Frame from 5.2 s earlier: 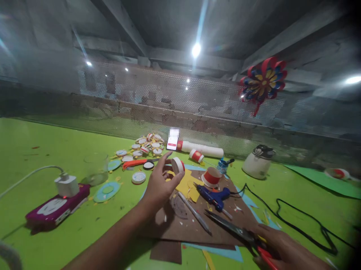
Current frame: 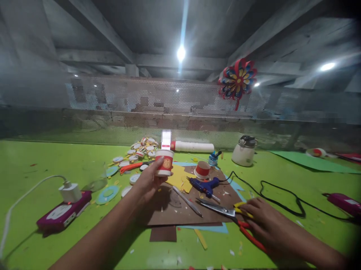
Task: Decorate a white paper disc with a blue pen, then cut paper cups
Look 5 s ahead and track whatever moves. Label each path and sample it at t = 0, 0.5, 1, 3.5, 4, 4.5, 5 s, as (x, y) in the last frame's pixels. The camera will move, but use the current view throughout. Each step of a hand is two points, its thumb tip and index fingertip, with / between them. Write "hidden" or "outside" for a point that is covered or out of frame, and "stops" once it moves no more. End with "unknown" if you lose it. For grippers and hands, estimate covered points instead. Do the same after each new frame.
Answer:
scissors with red and yellow handles: (234, 214) (231, 214) hidden (205, 191) (203, 193) (200, 194) (200, 199)
red and white paper cup with gold emblem: (164, 163) (158, 167) (160, 165) (171, 174) (166, 178) (165, 175) (169, 177)
left hand: (165, 158)/(167, 161) (157, 160)/(158, 163) (156, 159)/(157, 159) (165, 166)/(164, 157) (163, 163)/(166, 163) (165, 169)/(167, 162) (165, 172)/(166, 156)
right hand: (244, 216)/(235, 212) (244, 223)/(231, 215) unknown

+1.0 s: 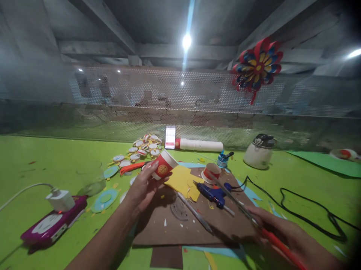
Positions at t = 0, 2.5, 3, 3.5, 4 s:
scissors with red and yellow handles: hidden (219, 207) (217, 210) (215, 213) (214, 219)
red and white paper cup with gold emblem: (164, 166) (176, 177) (171, 180) (170, 178) (174, 179)
left hand: (159, 163)/(160, 162) (170, 174)/(168, 161) (166, 169)/(170, 168) (170, 178)/(172, 167) (170, 182)/(171, 160)

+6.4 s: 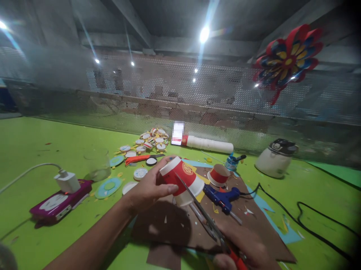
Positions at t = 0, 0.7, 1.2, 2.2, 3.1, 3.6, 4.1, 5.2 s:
scissors with red and yellow handles: (214, 229) (219, 233) (223, 233) (226, 209) (216, 213) (214, 213) (213, 214) (222, 219)
red and white paper cup with gold emblem: (182, 180) (183, 181) (182, 183) (180, 173) (186, 171) (184, 170) (187, 173) (191, 170)
left hand: (177, 188)/(178, 160) (179, 189)/(180, 159) (172, 180)/(178, 163) (178, 183)/(179, 165) (183, 188)/(180, 160) (182, 184)/(177, 160) (181, 189)/(184, 171) (186, 182)/(183, 161)
right hand: (212, 255)/(201, 223) (215, 261)/(202, 221) (217, 256)/(206, 234) (221, 227)/(218, 199) (213, 229)/(214, 198) (210, 231)/(212, 201) (221, 228)/(211, 200) (222, 222)/(209, 206)

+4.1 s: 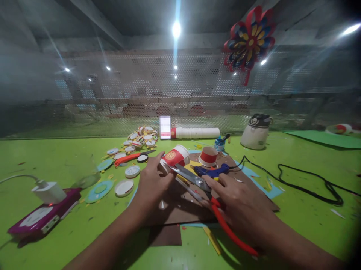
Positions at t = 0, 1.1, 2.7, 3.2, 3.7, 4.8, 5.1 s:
scissors with red and yellow handles: (206, 189) (213, 191) (209, 191) hidden hidden (210, 193) (210, 192)
left hand: (172, 173)/(173, 157) (174, 164)/(169, 147) (171, 157)/(169, 147) (172, 158)/(171, 147) (173, 159)/(173, 149) (172, 158)/(174, 156) (173, 159)/(175, 156)
right hand: (214, 199)/(203, 178) (214, 194)/(201, 183) (205, 198)/(197, 195) unknown

